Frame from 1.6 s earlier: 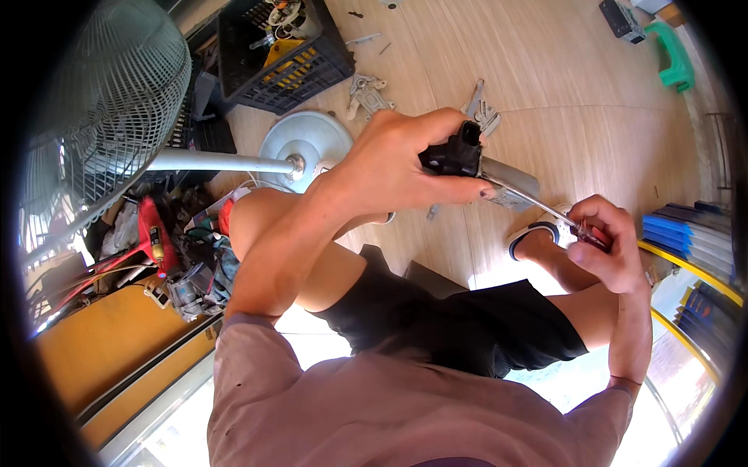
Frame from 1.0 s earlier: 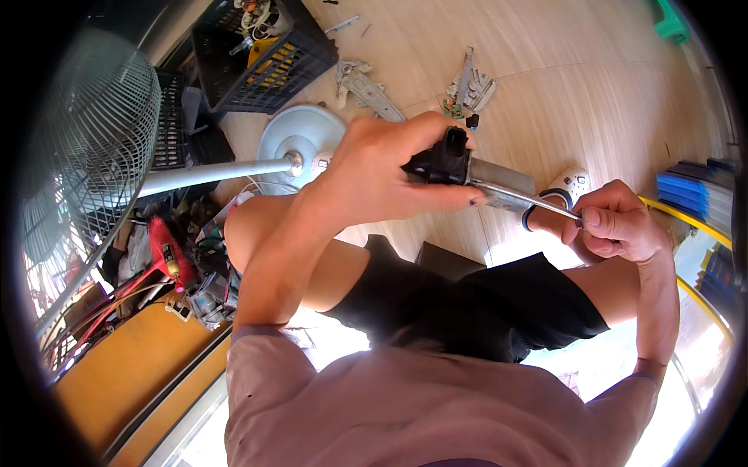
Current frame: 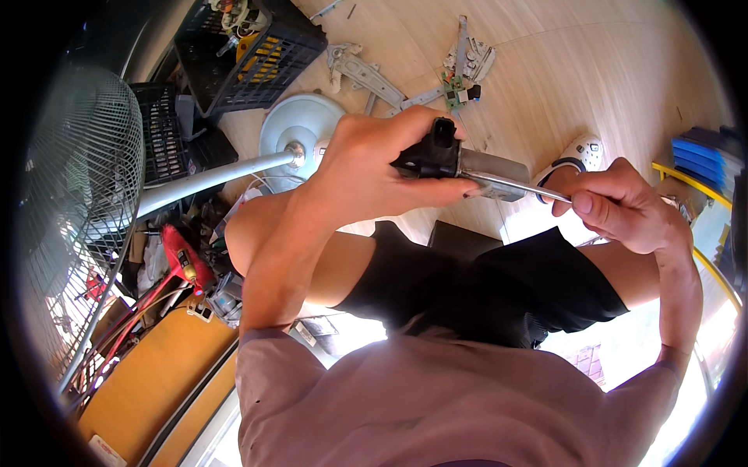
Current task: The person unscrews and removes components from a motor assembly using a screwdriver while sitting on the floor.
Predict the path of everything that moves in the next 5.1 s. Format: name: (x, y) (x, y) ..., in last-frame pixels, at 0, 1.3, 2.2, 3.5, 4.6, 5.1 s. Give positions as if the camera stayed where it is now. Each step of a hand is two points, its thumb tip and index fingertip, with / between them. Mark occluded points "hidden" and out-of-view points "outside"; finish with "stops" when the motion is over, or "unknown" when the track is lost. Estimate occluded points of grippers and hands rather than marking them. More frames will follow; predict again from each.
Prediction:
electric motor with silver can and black housing: (460, 163) (476, 142) (480, 151) (398, 85) (502, 179) (549, 180)
red-handled screwdriver: (542, 191) (546, 159) (544, 167) (502, 123) (525, 69) hidden
left hand: (456, 184)/(450, 134) (473, 158)/(465, 113) (472, 170)/(466, 123) (392, 75)/(371, 45) (494, 224)/(499, 139) (549, 235)/(548, 123)
right hand: (577, 204)/(564, 213) (556, 165)/(579, 169) (559, 171)/(583, 187) (503, 136)/(505, 134) (531, 86)/(534, 84) (626, 68)/(608, 44)

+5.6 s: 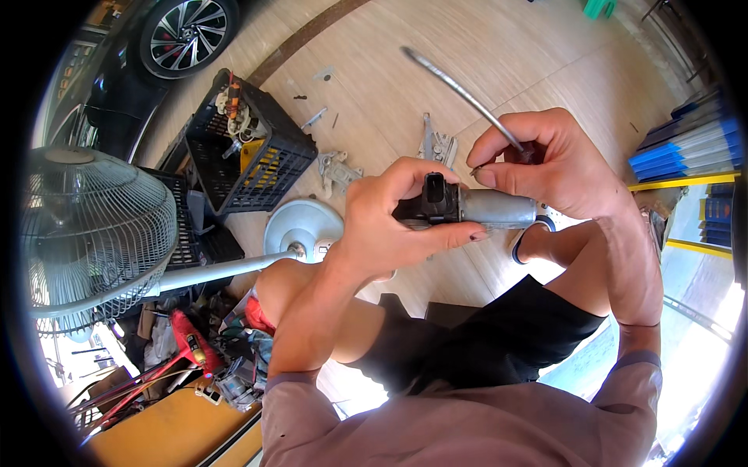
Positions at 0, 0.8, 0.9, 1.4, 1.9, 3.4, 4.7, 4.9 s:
electric motor with silver can and black housing: (462, 204) (438, 205) (439, 204) (447, 208) (440, 203) (442, 211) (455, 210) (454, 209)
red-handled screwdriver: (484, 111) (449, 136) (451, 137) (455, 136) (461, 125) (482, 133) (460, 134) (460, 147)
left hand: (470, 234)/(448, 179) (455, 225)/(427, 174) (455, 225)/(426, 175) (460, 227)/(434, 177) (458, 225)/(427, 174) (457, 235)/(417, 177) (474, 225)/(440, 178) (467, 228)/(439, 179)
right hand: (488, 175)/(481, 165) (466, 191)/(468, 189) (469, 188)/(468, 188) (470, 191)/(473, 191) (456, 190)/(460, 185) (470, 204)/(474, 195) (471, 199)/(475, 189) (474, 196)/(477, 189)

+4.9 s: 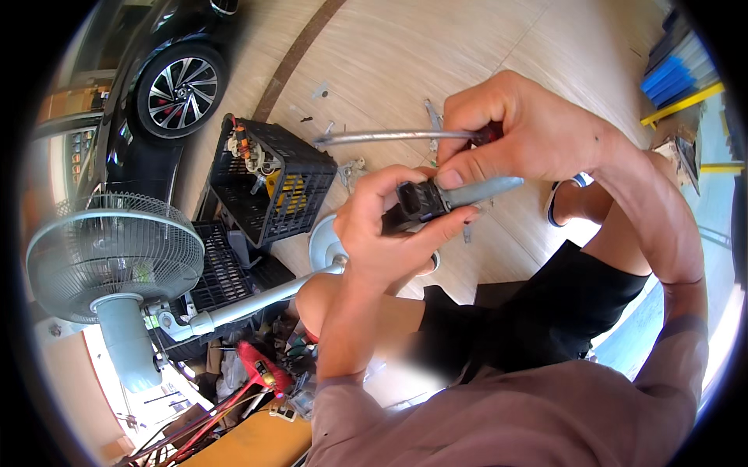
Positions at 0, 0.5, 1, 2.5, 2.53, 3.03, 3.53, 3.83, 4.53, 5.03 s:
electric motor with silver can and black housing: (444, 196) (448, 199) (453, 197) (464, 196) (465, 197) (463, 194) (460, 193) (459, 195) stops
red-handled screwdriver: (427, 134) (435, 138) (442, 143) (432, 141) (434, 142) (435, 136) (433, 127) (426, 132) (440, 126) (439, 129)
left hand: (466, 211)/(417, 172) (471, 207)/(422, 175) (477, 210)/(428, 175) (487, 211)/(441, 170) (488, 211)/(441, 170) (488, 211)/(441, 166) (484, 207)/(437, 169) (483, 207)/(437, 172) (483, 207)/(435, 175) (482, 211)/(436, 178)
right hand: (452, 180)/(459, 171) (452, 182)/(457, 172) (456, 179)/(462, 165) (453, 169)/(475, 164) (453, 169)/(475, 163) (452, 165)/(473, 166) (445, 165)/(465, 168) (444, 167)/(467, 171) (458, 175)/(469, 172) (466, 186)/(468, 179)

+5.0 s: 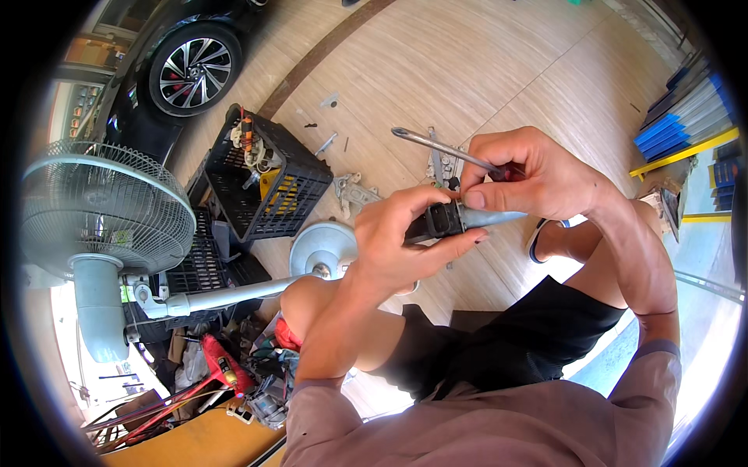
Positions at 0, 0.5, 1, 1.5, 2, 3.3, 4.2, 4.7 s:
red-handled screwdriver: (456, 153) (455, 168) (458, 165) (463, 168) (466, 162) (455, 159) (470, 152) (475, 148)

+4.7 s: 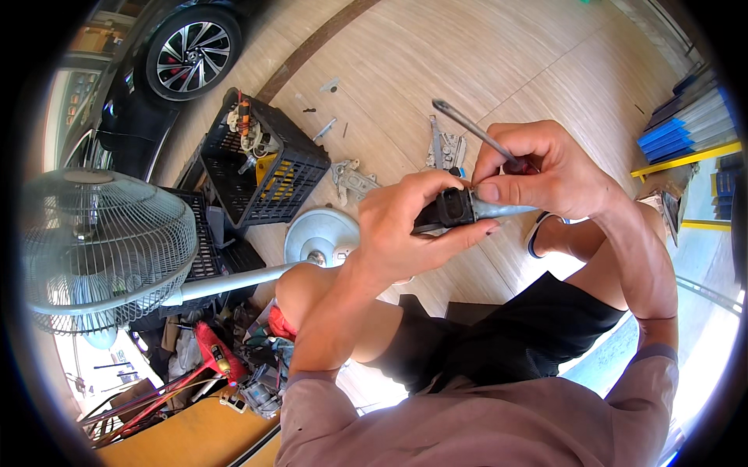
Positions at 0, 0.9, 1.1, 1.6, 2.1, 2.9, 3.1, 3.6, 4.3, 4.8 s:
electric motor with silver can and black housing: (472, 205) (473, 204) (473, 205) (476, 206) (475, 204) (489, 201) (476, 188) (440, 189) stops
red-handled screwdriver: (486, 138) (480, 154) (477, 141) (466, 148) (470, 137) (492, 96) (500, 87) (528, 128) (593, 105) (587, 125)
small metal screw: (473, 188) hidden hidden hidden hidden (486, 188) (470, 174) (431, 175) (440, 173) (439, 172)
left hand: (492, 221)/(460, 180) (490, 224)/(456, 176) (489, 222)/(459, 175) (492, 221)/(468, 177) (490, 222)/(466, 177) (504, 229)/(485, 182) (494, 215)/(472, 169) (462, 218)/(429, 165) (469, 217)/(439, 163) (467, 216)/(435, 162)
right hand: (486, 197)/(489, 191) (485, 190)/(490, 182) (483, 190)/(492, 185) (484, 187)/(491, 177) (476, 175)/(493, 188) (501, 114)/(506, 170) (508, 100)/(502, 148) (551, 139)/(534, 114) unknown

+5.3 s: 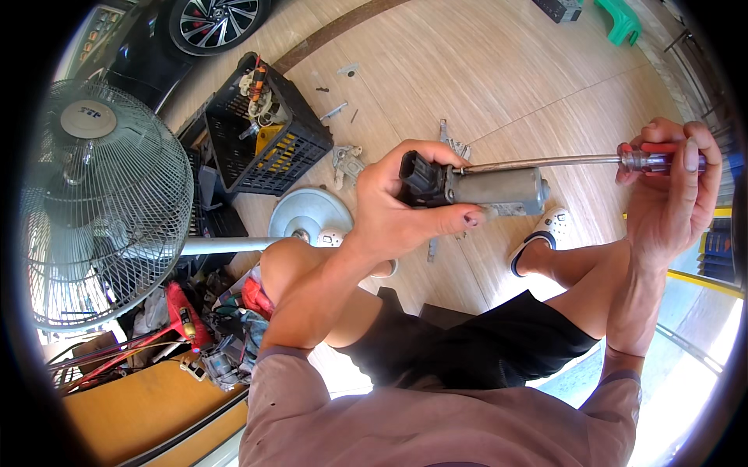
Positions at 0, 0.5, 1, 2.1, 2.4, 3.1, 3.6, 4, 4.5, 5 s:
red-handled screwdriver: (594, 159) (581, 143) (586, 147) (580, 140) (587, 146) (584, 142) (583, 142) stops
small metal screw: (458, 170) (452, 161) (463, 165) (465, 158) (472, 161) (471, 156) (471, 155) (473, 157) (467, 155) (467, 156)
left hand: (477, 217)/(458, 162) (474, 203)/(454, 154) (474, 211)/(457, 164) (475, 206)/(454, 158) stops
right hand: (691, 158)/(685, 115) (667, 146)/(668, 84) (665, 156)/(673, 97) (662, 142)/(653, 87) (651, 142)/(656, 92) (661, 139)/(653, 93) (647, 131)/(640, 86) (650, 125)/(643, 82) (670, 125)/(660, 78) (662, 137)/(654, 87)

